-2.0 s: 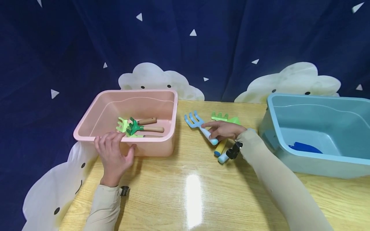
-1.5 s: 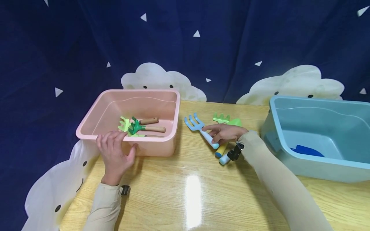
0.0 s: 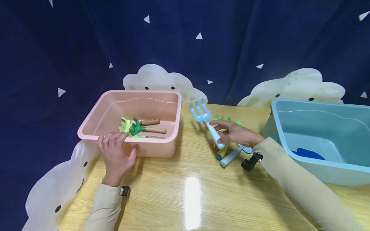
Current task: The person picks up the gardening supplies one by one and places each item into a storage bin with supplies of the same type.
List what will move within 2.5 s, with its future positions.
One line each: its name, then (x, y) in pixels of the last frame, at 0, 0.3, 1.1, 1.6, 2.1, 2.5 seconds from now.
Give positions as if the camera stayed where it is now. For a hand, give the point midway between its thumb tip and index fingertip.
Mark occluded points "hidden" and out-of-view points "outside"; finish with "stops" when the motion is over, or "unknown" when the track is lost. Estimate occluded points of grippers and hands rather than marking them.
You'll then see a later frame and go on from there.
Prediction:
light blue garden fork: (208, 124) (208, 122) (208, 118) (190, 107) (165, 103) (145, 103)
right hand: (216, 132) (216, 133) (217, 131) (203, 118) (177, 111) (159, 110)

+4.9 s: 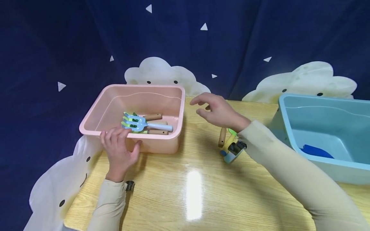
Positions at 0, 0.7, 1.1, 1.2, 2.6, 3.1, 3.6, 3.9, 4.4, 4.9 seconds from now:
right hand: (196, 107) (228, 133) (231, 134) (230, 133) (226, 132) (227, 131) (227, 124) (228, 126) stops

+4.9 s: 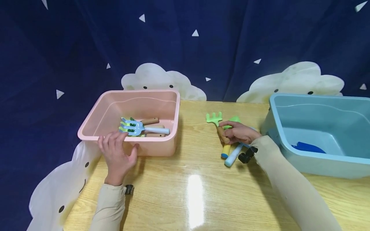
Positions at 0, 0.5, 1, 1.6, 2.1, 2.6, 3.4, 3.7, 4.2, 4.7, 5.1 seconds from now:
green rake with wooden handle: (219, 127) (217, 124) (218, 123) (217, 120) (218, 121) (220, 118) (213, 113) (207, 114) (193, 109) (181, 100) (172, 98)
right hand: (223, 129) (223, 128) (222, 127) (222, 125) (224, 127) (226, 126) (220, 120) (215, 121) (203, 117) (190, 105) (179, 103)

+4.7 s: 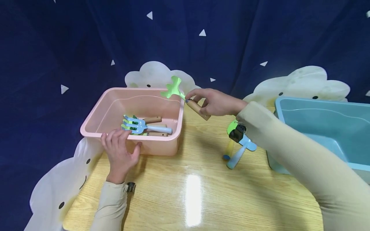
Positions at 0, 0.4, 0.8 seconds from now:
green rake with wooden handle: (186, 100) (177, 97) (161, 99)
right hand: (195, 105) (184, 103) (170, 104)

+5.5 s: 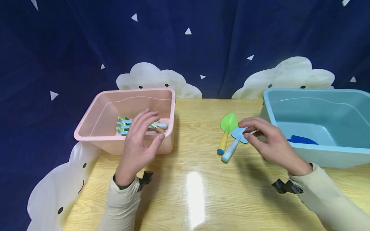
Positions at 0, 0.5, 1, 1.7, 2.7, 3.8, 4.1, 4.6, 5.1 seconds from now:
left hand: (163, 126) (192, 117) (205, 118) (225, 118) (244, 144) (228, 135) (227, 133) (226, 141) (227, 135)
right hand: (243, 132) (258, 135) (282, 128) (337, 130) (342, 150) stops

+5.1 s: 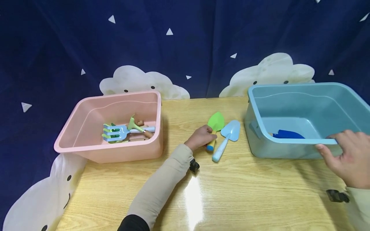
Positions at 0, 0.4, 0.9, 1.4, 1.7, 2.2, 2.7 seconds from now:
green trowel with yellow handle: (214, 132) (215, 131) (214, 131) (211, 121) (217, 106) (231, 91) (242, 81)
left hand: (216, 134) (216, 134) (215, 134) (213, 126) (219, 113) (231, 98) (239, 90)

